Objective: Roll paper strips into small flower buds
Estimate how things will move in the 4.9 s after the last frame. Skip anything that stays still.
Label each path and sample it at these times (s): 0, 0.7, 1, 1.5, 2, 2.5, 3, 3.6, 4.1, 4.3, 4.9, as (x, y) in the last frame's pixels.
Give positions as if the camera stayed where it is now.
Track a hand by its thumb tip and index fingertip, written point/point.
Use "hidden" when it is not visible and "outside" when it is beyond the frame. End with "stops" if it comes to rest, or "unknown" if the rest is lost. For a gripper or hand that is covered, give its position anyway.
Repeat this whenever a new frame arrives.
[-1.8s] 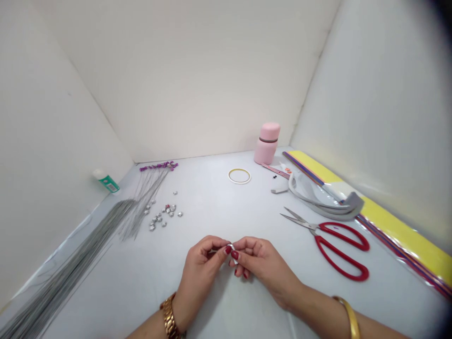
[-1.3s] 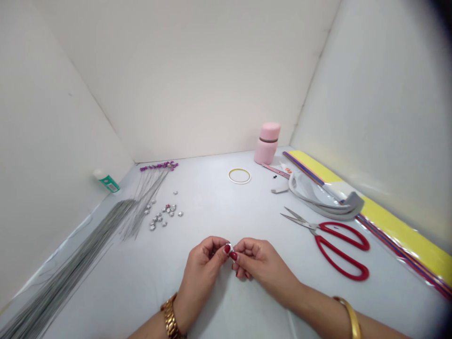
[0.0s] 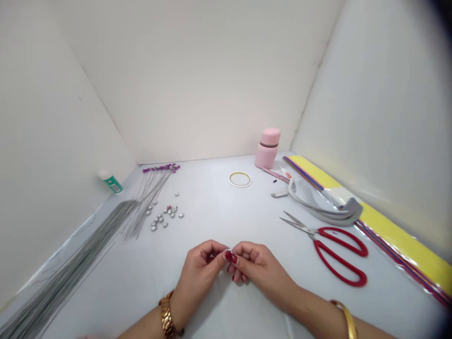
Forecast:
left hand: (230, 253)/(231, 259) (228, 247)/(228, 262) (227, 246)/(232, 251) (235, 255)/(236, 264) (225, 245)/(228, 260) (232, 250)/(236, 253) (229, 249)/(231, 252) (231, 247)/(229, 252) (229, 245)/(227, 245) (229, 245)/(229, 246) (230, 248)/(230, 248)
right hand: (230, 256)/(232, 267) (230, 258)/(232, 268) (230, 255)/(233, 268) (231, 257)/(235, 269) (229, 253)/(230, 265) (231, 246)/(234, 259) (229, 246)/(232, 258) (232, 246)/(232, 242) (231, 248)/(232, 254) (232, 245)/(236, 251) (228, 248)/(238, 252)

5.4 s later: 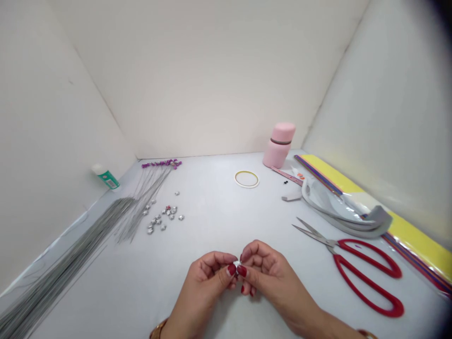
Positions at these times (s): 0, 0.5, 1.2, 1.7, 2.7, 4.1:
small white folded paper bud: (237, 266) (238, 266) (237, 265) (236, 265) (236, 270) (244, 285)
left hand: (237, 264)/(236, 264) (239, 263)/(240, 267) (238, 268)/(238, 272) (236, 266)/(236, 261) (241, 273)/(241, 272) (238, 277)/(240, 302)
right hand: (236, 264)/(244, 264) (241, 254)/(241, 263) (239, 264)/(241, 278) (238, 259)/(239, 275) (240, 265)/(242, 281) (239, 262)/(244, 298)

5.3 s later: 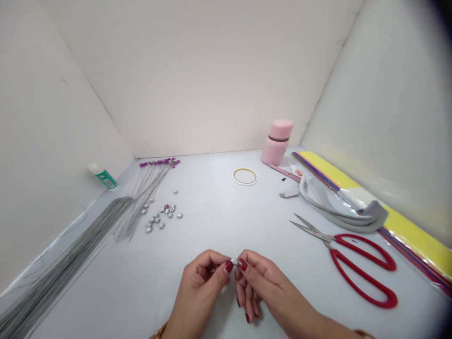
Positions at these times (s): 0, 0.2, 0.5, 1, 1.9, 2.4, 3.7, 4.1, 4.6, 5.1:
small white folded paper bud: (234, 263) (234, 265) (235, 265) (236, 268) (235, 270) (234, 279) (236, 277) (236, 277) (240, 285) (241, 286)
left hand: (232, 262)/(233, 274) (234, 265)/(236, 263) (232, 265)/(236, 266) (233, 265)/(239, 272) (229, 273)/(230, 297) (228, 277)/(222, 300) (231, 259)/(230, 281) (232, 266)/(231, 289) (230, 280)/(233, 302) (229, 281)/(232, 301)
right hand: (240, 257)/(239, 282) (238, 257)/(238, 282) (236, 266)/(237, 286) (238, 255)/(235, 283) (237, 261)/(239, 290) (238, 283)/(232, 285) (238, 282)/(232, 284) (238, 275)/(239, 282) (238, 268)/(241, 301) (238, 276)/(245, 303)

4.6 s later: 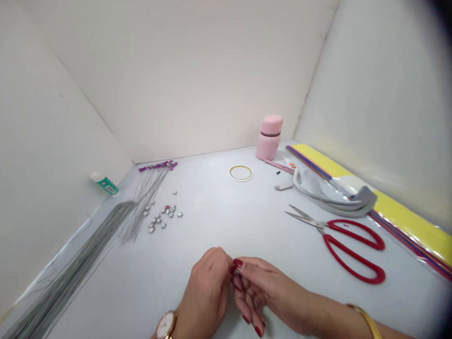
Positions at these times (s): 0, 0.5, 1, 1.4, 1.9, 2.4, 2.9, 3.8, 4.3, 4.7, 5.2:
small white folded paper bud: (237, 272) (239, 274) (238, 255) (236, 262) (238, 262) (235, 257) (235, 259) (237, 264) (236, 261) (237, 265) (237, 268)
left hand: (228, 268)/(232, 288) (228, 269)/(231, 287) (226, 258)/(228, 261) (231, 267)/(239, 261) (224, 255)/(226, 256) (229, 261)/(234, 262) (232, 259)/(230, 249) (234, 258)/(236, 257) (239, 265)/(242, 266) (235, 263)/(234, 269) (236, 266)/(232, 269)
right hand: (236, 257)/(239, 287) (236, 264)/(242, 287) (239, 246)/(235, 270) (238, 248)/(232, 275) (237, 248)/(226, 254) (240, 248)/(235, 265) (239, 254)/(239, 264) (237, 253)/(241, 264) (238, 250)/(242, 266) (238, 251)/(243, 268) (236, 254)/(243, 268)

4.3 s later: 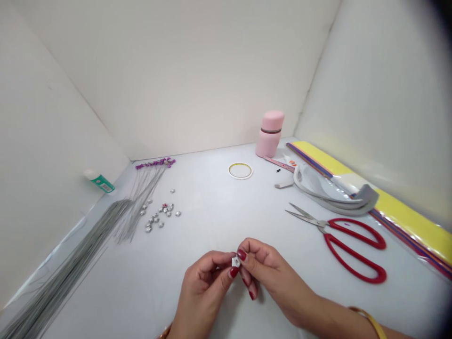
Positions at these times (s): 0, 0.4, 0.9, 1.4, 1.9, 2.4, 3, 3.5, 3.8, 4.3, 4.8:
small white folded paper bud: (236, 262) (236, 266) (237, 269) (237, 268) hidden hidden hidden (230, 267) (233, 258) (241, 248) (238, 242)
left hand: (239, 267)/(242, 267) (235, 264)/(233, 271) (235, 267)/(232, 270) (242, 276)/(235, 270) (235, 267)/(229, 289) (230, 265)/(230, 279) outside (225, 265)/(230, 275) (232, 255)/(236, 266) (243, 255)/(247, 241) (239, 247)/(241, 235)
right hand: (238, 251)/(242, 267) (238, 251)/(242, 269) (236, 256)/(243, 270) (237, 254)/(244, 272) (239, 250)/(244, 268) (233, 260)/(238, 270) (234, 257)/(241, 266) (243, 239)/(242, 259) (237, 252)/(239, 266) (245, 239)/(249, 254) (242, 235)/(246, 248)

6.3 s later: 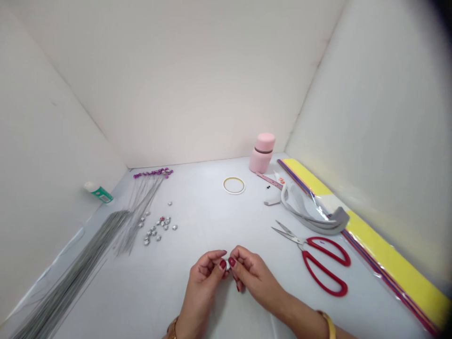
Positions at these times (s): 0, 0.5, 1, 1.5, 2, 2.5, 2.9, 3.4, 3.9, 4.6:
red-handled scissors: (311, 252) (311, 252) (311, 252) (311, 252) (311, 252) (311, 252) (311, 252) (306, 253) (257, 273) (250, 279)
left hand: (226, 261)/(226, 255) (227, 263)/(228, 257) (225, 264)/(228, 263) (229, 269)/(233, 263) (231, 264)/(234, 269) (231, 263)/(232, 267) (224, 260)/(225, 263) (221, 260)/(222, 260) (220, 256)/(221, 256) (223, 260)/(224, 264)
right hand: (231, 257)/(234, 269) (233, 257)/(234, 267) (235, 256)/(234, 265) (232, 260)/(235, 274) (232, 259)/(235, 272) (235, 261)/(234, 271) (270, 243)/(267, 243) (319, 265)/(301, 240) (260, 283)/(241, 260) (247, 284)/(236, 267)

